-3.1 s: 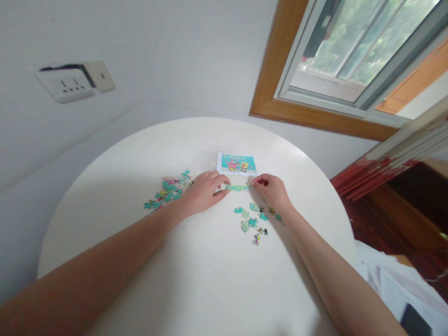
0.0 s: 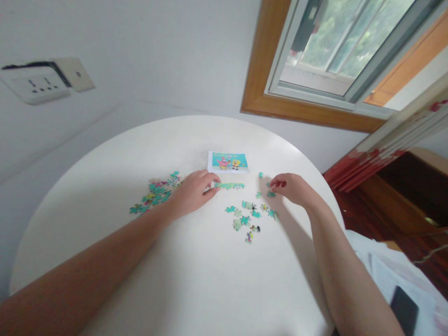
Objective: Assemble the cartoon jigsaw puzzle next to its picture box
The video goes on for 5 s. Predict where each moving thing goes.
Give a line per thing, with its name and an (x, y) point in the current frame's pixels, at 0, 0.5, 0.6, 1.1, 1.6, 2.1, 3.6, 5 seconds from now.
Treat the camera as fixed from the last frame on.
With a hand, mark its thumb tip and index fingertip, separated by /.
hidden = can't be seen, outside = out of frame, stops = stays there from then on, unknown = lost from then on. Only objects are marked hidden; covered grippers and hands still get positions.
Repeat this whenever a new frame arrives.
small green patterned puzzle piece: (255, 214) (255, 214) (255, 214) (259, 208) (254, 220) (254, 218) (246, 181) hidden
right hand: (274, 189)/(271, 190) (262, 215)/(259, 215) (263, 214)/(260, 216) (269, 211)/(260, 212) (259, 222)/(258, 223) (260, 223)/(258, 217) (248, 182)/(247, 184) (259, 185)/(253, 184)

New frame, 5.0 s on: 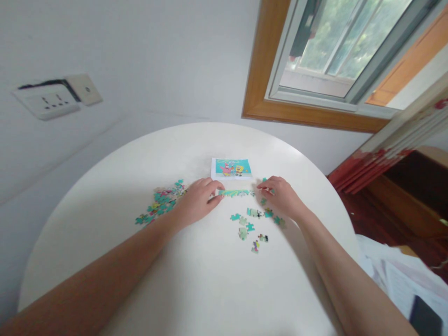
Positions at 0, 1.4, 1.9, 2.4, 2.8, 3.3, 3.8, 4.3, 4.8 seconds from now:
light green edge puzzle piece: (263, 201) (263, 201) (263, 201) (263, 201) (263, 201) (263, 201) (260, 196) (254, 192) (253, 191)
right hand: (264, 191)/(258, 190) (273, 187)/(268, 188) (288, 186)/(283, 187) (284, 188)/(278, 188) (276, 188)/(272, 188) (268, 201)/(266, 200) (266, 197)/(264, 197) (261, 194)/(255, 191) (255, 194)/(250, 188)

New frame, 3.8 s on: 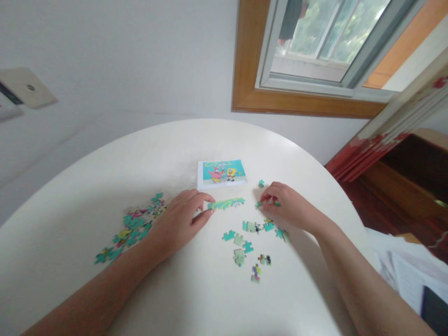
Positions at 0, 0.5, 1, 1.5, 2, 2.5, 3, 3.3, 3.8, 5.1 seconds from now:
light green edge puzzle piece: (258, 204) (251, 200) (249, 200) (247, 199) (245, 200) (244, 200) stops
right hand: (265, 206)/(263, 205) (260, 202)/(251, 200) (252, 203)/(246, 196) (253, 203)/(247, 197) (252, 203)/(243, 196) (252, 203)/(243, 197) (250, 206)/(242, 200) (266, 194)/(258, 194) (289, 223)/(285, 228) (286, 219)/(285, 227)

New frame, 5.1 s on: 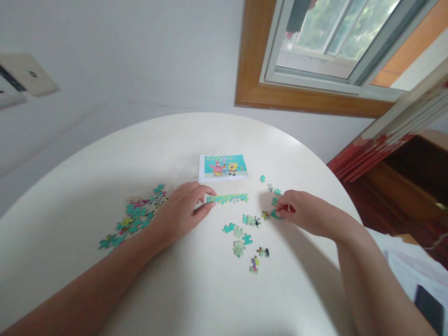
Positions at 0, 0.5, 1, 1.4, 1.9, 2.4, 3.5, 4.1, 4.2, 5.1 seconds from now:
pale green puzzle piece: (238, 248) (238, 248) (238, 248) (238, 248) (254, 243) (266, 235) stops
teal and pale green puzzle piece: (246, 219) (246, 219) (249, 218) (256, 220) stops
green and black puzzle piece: (255, 221) (256, 218) hidden hidden hidden hidden (263, 208) stops
right hand: (286, 214)/(285, 221) (260, 221)/(251, 220) (261, 216)/(251, 216) (259, 225)/(250, 228) (263, 243)/(251, 242) (274, 233)/(266, 234) (280, 219)/(269, 221) (286, 199)/(275, 199) (284, 201)/(274, 200) (278, 202)/(274, 205)

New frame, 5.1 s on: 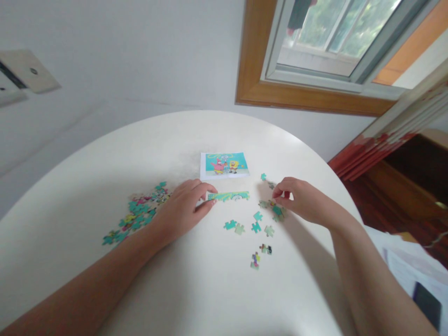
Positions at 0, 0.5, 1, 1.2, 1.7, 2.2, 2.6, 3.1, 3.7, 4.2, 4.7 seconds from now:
teal edge puzzle piece: (278, 189) (278, 189) (278, 189) (278, 189) (278, 189) (279, 190) (281, 188) (255, 187) (250, 194) stops
green and black puzzle piece: (264, 204) (264, 204) (267, 206) (276, 207) stops
right hand: (278, 200)/(274, 202) (280, 206)/(276, 207) (277, 208)/(274, 208) (287, 208)/(281, 207) (286, 189)/(281, 189) (281, 192)/(281, 192) (283, 192)/(279, 188) (255, 190)/(256, 188) (255, 189)/(255, 192) (255, 187)/(254, 191) (257, 191)/(253, 194)

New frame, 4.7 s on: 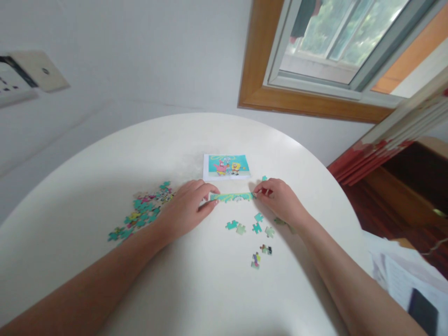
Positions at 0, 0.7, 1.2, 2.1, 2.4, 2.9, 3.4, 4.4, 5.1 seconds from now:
right hand: (259, 193)/(254, 196) (291, 180)/(285, 180) (284, 208)/(275, 207) (294, 216)/(293, 217) (299, 215)/(296, 217) (287, 200)/(286, 198) (291, 207)/(290, 203) (294, 199)/(295, 200) (295, 196)/(293, 199)

